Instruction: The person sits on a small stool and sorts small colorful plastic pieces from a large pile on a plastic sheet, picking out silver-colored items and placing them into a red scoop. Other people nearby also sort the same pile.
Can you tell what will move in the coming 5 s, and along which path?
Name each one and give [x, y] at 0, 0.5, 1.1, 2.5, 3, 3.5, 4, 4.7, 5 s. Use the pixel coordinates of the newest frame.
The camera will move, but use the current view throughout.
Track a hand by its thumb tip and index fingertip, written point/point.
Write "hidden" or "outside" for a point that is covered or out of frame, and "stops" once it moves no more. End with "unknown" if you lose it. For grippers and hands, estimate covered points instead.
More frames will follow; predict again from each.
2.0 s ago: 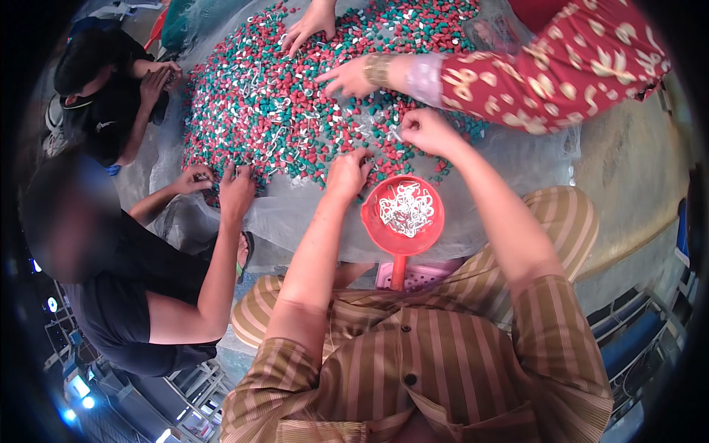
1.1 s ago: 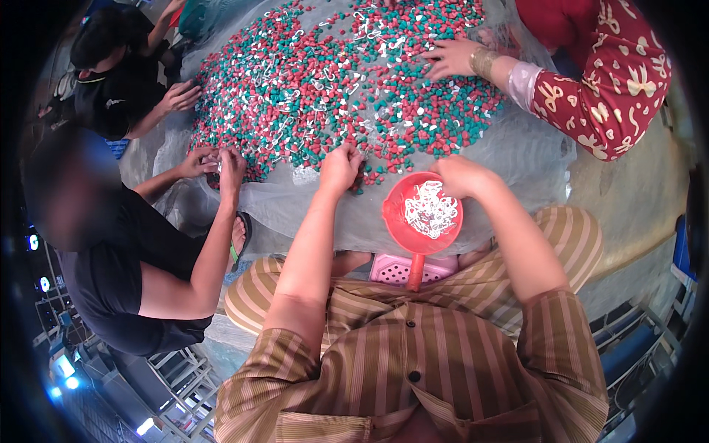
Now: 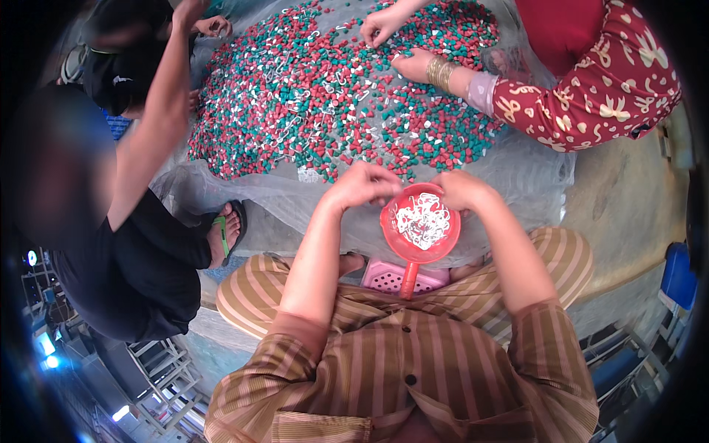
red plastic scoop: [421, 224] [422, 223] [406, 210] stops
left hand: [393, 181]/[391, 183] [439, 125]/[439, 109] [343, 147]/[340, 145] [358, 96]/[356, 100] [351, 139]/[341, 132] [348, 133]/[349, 130] [357, 132]/[353, 127] [371, 129]/[364, 124] [364, 116]/[356, 112]
right hand: [448, 201]/[434, 193] [451, 200]/[431, 193] [422, 183]/[425, 169] [421, 165]/[427, 153] [417, 169]/[423, 153] [429, 168]/[434, 153] [439, 178]/[444, 164] [447, 195]/[454, 179] [455, 199]/[463, 183]

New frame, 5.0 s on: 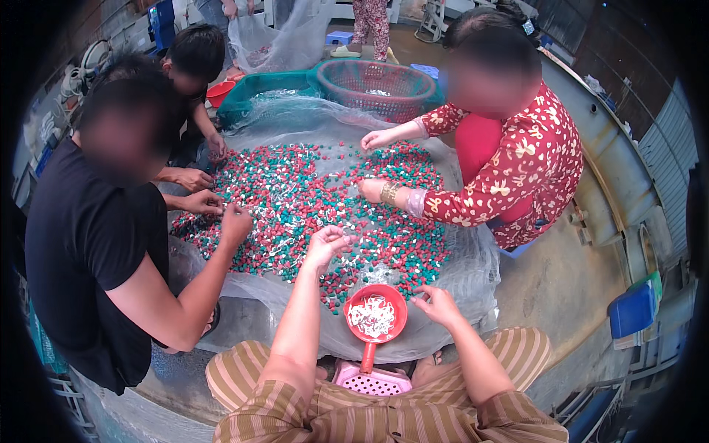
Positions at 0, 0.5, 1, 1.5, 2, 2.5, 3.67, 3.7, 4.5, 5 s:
left hand: [348, 238]/[343, 235] [378, 282]/[383, 276] [322, 274]/[316, 266] [341, 265]/[338, 264] [374, 314]/[371, 306] [357, 273]/[352, 254] [344, 265]/[342, 264] [343, 262]/[342, 261] [332, 271]/[328, 269] [371, 284]/[374, 280]
right hand: [412, 300]/[416, 291] [410, 295]/[414, 287] [404, 290]/[408, 286] [373, 276]/[376, 271] [356, 274]/[358, 268] [384, 293]/[381, 290] [369, 281]/[372, 276] [369, 281]/[372, 277] [370, 294]/[368, 297] [381, 273]/[382, 273]

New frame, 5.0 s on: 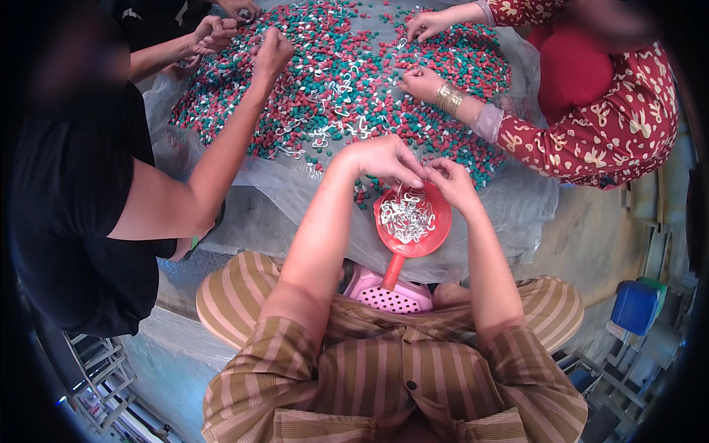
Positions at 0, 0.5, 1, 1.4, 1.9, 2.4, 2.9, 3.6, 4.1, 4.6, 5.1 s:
left hand: [414, 188]/[418, 181] [374, 161]/[366, 154] [374, 162]/[374, 159] [410, 156]/[410, 151] [352, 149]/[354, 132] [360, 135]/[367, 121] [354, 129]/[348, 112] [351, 137]/[349, 127] [350, 125]/[347, 119] [344, 161]/[335, 148] [359, 145]/[355, 145]
right hand: [425, 170]/[426, 168] [421, 173]/[424, 169] [427, 170]/[428, 166] [414, 160]/[414, 154] [440, 150]/[436, 152] [407, 128]/[409, 132] [391, 135]/[395, 125] [394, 121]/[390, 122] [383, 144]/[378, 134] [384, 141]/[386, 140] [417, 209]/[414, 205]

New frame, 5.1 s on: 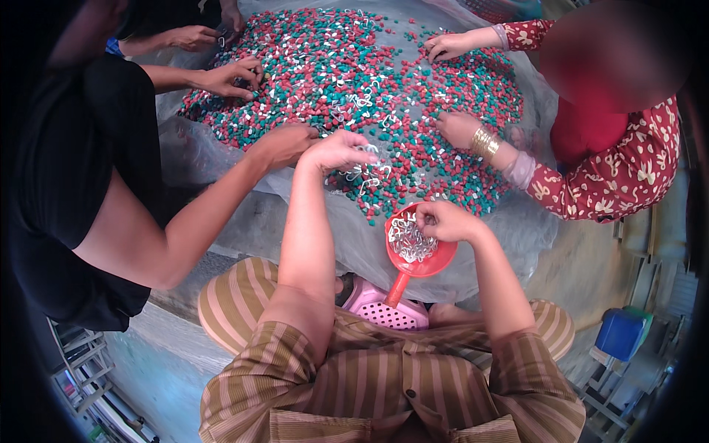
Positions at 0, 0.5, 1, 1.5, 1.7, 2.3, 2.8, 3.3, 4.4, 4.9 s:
left hand: [377, 162]/[371, 161] [370, 167]/[363, 156] [359, 168]/[351, 160] [361, 160]/[360, 153] [361, 162]/[361, 153] [366, 158]/[362, 155] [364, 161]/[363, 162] [369, 171]/[359, 164] [378, 174]/[375, 162] [376, 170]/[373, 164]
right hand: [425, 230]/[422, 226] [424, 188]/[424, 180] [386, 172]/[387, 171] [393, 173]/[390, 162] [395, 176]/[391, 164] [386, 175]/[392, 158] [395, 174]/[398, 169] [395, 177]/[402, 167] [395, 175]/[398, 170] [395, 177]/[398, 174]

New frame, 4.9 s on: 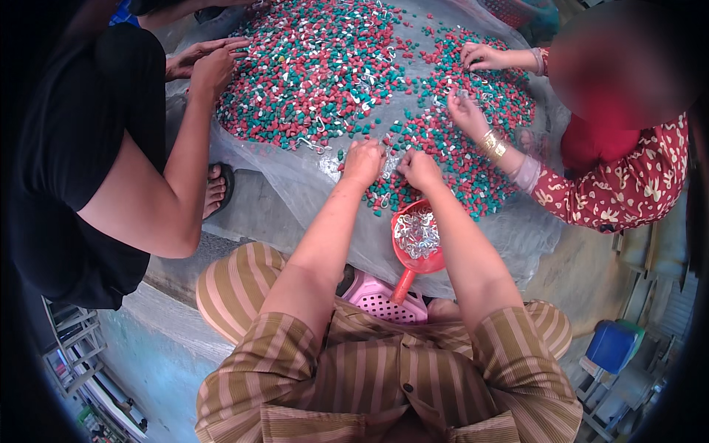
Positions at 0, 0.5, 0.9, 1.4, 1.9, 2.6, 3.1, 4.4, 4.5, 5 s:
left hand: [383, 160]/[381, 154] [350, 116]/[354, 118] [361, 151]/[348, 146] [360, 151]/[343, 150] [362, 150]/[353, 148] [359, 146]/[357, 143] [360, 152]/[358, 149] [370, 161]/[370, 151] [370, 160]/[368, 151] [380, 146]/[374, 141]
right hand: [402, 168]/[406, 166] [379, 171]/[387, 162] [383, 176]/[390, 171] [392, 160]/[392, 159] [377, 183]/[385, 175] [397, 178]/[396, 169] [396, 175]/[395, 174] [407, 153]/[403, 156] [401, 159]/[398, 162] [389, 194]/[385, 187]

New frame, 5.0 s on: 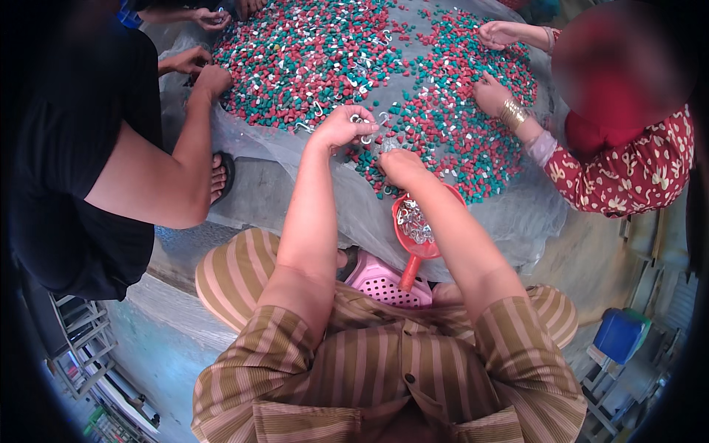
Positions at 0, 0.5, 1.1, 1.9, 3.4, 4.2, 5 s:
red plastic scoop: [424, 223] [424, 223] [421, 214] [444, 243] [391, 167] [395, 157] [398, 159]
pink plastic stool: [390, 286] [390, 286] [390, 286] [390, 286] [390, 286] [397, 272] [397, 271]
bunch of silver metal hooks: [362, 128] [434, 208] hidden hidden hidden hidden hidden
left hand: [378, 129]/[372, 124] [422, 223]/[427, 212] [381, 167]/[373, 162] [451, 138]/[428, 111] [377, 164]/[380, 154] [367, 154]/[372, 144] [367, 158]/[371, 148]
right hand: [390, 178]/[386, 171] [431, 156]/[434, 154] [450, 205]/[455, 189] [484, 234]/[476, 222] [501, 183]/[511, 154] [570, 248]/[558, 239] [575, 207]/[562, 199]

